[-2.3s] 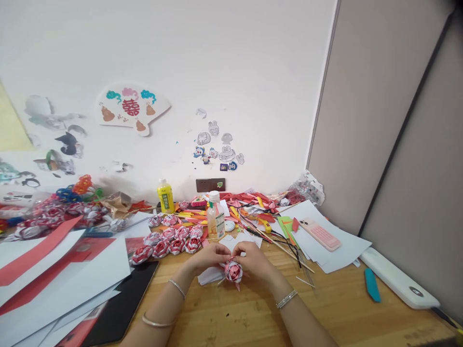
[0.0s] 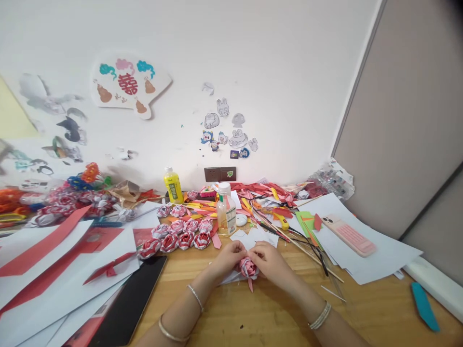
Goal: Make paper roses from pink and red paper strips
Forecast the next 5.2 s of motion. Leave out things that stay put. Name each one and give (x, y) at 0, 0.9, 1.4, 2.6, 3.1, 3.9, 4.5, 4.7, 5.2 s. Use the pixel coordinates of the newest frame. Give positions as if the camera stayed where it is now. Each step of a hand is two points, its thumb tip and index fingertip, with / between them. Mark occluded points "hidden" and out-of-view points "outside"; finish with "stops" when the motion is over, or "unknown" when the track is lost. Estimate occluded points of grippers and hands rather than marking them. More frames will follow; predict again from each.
pink and white paper rose: (248, 268) (253, 264) (254, 261) (252, 265) (254, 272) (253, 277) (254, 283) (253, 283) (250, 277)
left hand: (248, 250)/(249, 248) (251, 250)/(253, 246) (249, 255)/(252, 246) (253, 251)/(249, 251) (253, 253)/(247, 258) (249, 257)/(246, 263) (250, 267)/(247, 271) (250, 268)/(248, 272) (249, 256)/(245, 263)
right hand: (248, 253)/(252, 266) (255, 247)/(255, 244) (255, 248)/(255, 247) (251, 249)/(254, 249) (249, 257)/(252, 255) (250, 260)/(253, 259) (252, 267)/(252, 267) (250, 266)/(249, 269) (250, 261)/(247, 263)

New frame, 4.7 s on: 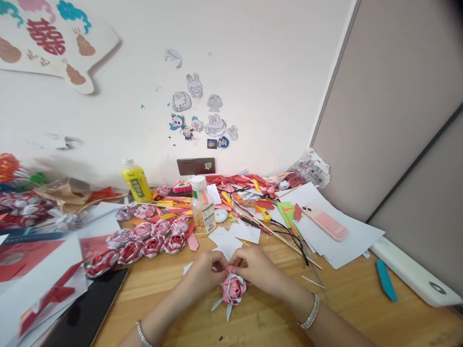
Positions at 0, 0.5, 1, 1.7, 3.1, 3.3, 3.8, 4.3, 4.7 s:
pink and white paper rose: (234, 288) (230, 283) (229, 279) (228, 279) (229, 279) (233, 269) (234, 261) stops
left hand: (231, 271)/(229, 276) (229, 260)/(225, 267) (230, 258)/(221, 265) (229, 257)/(222, 265) (229, 257)/(220, 255) (227, 249)/(219, 250) (229, 250)/(222, 249) (229, 252)/(218, 253) (229, 252)/(232, 248)
right hand: (230, 269)/(229, 272) (230, 263)/(227, 266) (233, 266)/(224, 268) (229, 263)/(224, 275) (227, 260)/(227, 272) (231, 252)/(228, 256) (236, 247)/(235, 244) (234, 252)/(232, 246) (235, 252)/(232, 247)

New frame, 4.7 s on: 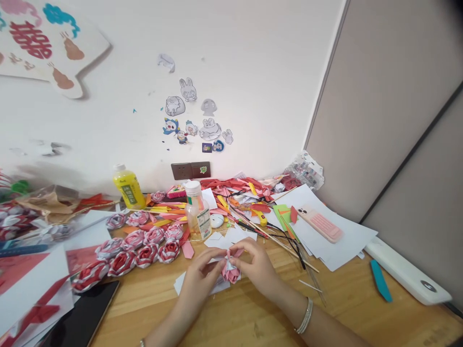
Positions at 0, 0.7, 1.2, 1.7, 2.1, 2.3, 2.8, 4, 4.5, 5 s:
pink and white paper rose: (231, 271) (230, 276) (230, 276) (230, 278) (231, 277) (230, 277) (229, 292) stops
left hand: (226, 260)/(228, 255) (224, 264)/(227, 264) (225, 266)/(227, 266) (225, 265)/(227, 263) (224, 265)/(230, 264) (223, 266)/(228, 266) (231, 269)/(226, 274) (227, 270)/(221, 279) (227, 267)/(222, 277) (228, 267)/(220, 274)
right hand: (231, 260)/(229, 254) (228, 263)/(232, 262) (227, 266)/(231, 265) (227, 267)/(231, 265) (227, 263)/(231, 264) (227, 264)/(232, 264) (223, 272)/(229, 270) (228, 272)/(234, 275) (232, 271)/(230, 275) (225, 271)/(221, 279)

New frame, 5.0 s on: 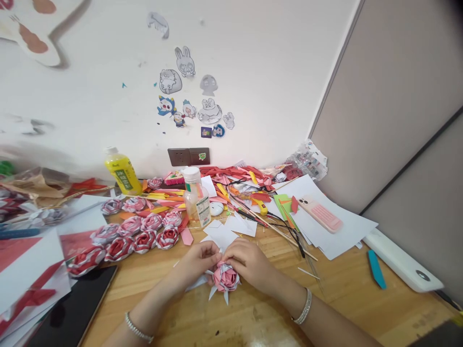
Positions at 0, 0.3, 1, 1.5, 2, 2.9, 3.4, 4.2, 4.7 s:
pink and white paper rose: (226, 277) (224, 274) (227, 276) (227, 271) (231, 260) (229, 262) (231, 277) stops
left hand: (227, 255)/(219, 261) (226, 252)/(216, 258) (225, 252)/(218, 258) (225, 245)/(217, 252) (229, 248)/(226, 244) (225, 254)/(227, 251) (234, 259)/(225, 261) (233, 259)/(224, 264) (227, 251)/(226, 252)
right hand: (225, 259)/(220, 266) (228, 258)/(216, 264) (234, 258)/(218, 269) (234, 251)/(218, 260) (230, 244)/(230, 242) (229, 247)/(231, 248) (225, 257)/(231, 255) (225, 264)/(229, 261) (230, 260)/(228, 263)

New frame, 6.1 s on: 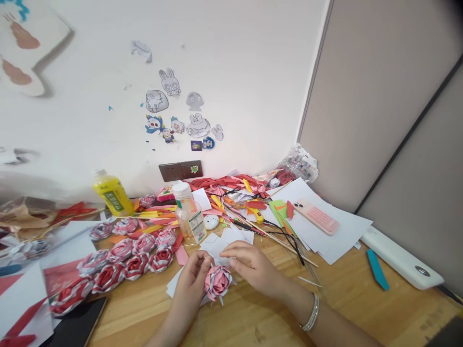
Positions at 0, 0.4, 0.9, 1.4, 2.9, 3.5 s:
pink and white paper rose: (218, 280) (216, 280) (222, 260) (221, 260) (220, 267) (221, 267)
left hand: (216, 255)/(211, 263) (214, 255)/(209, 263) (213, 258)/(219, 247) (219, 263)/(221, 251) (220, 275)/(224, 254) (220, 272)/(223, 255)
right hand: (227, 262)/(215, 262) (224, 266)/(210, 265) (223, 262)/(218, 244) (224, 267)/(217, 242) (224, 275)/(214, 253) (224, 275)/(213, 256)

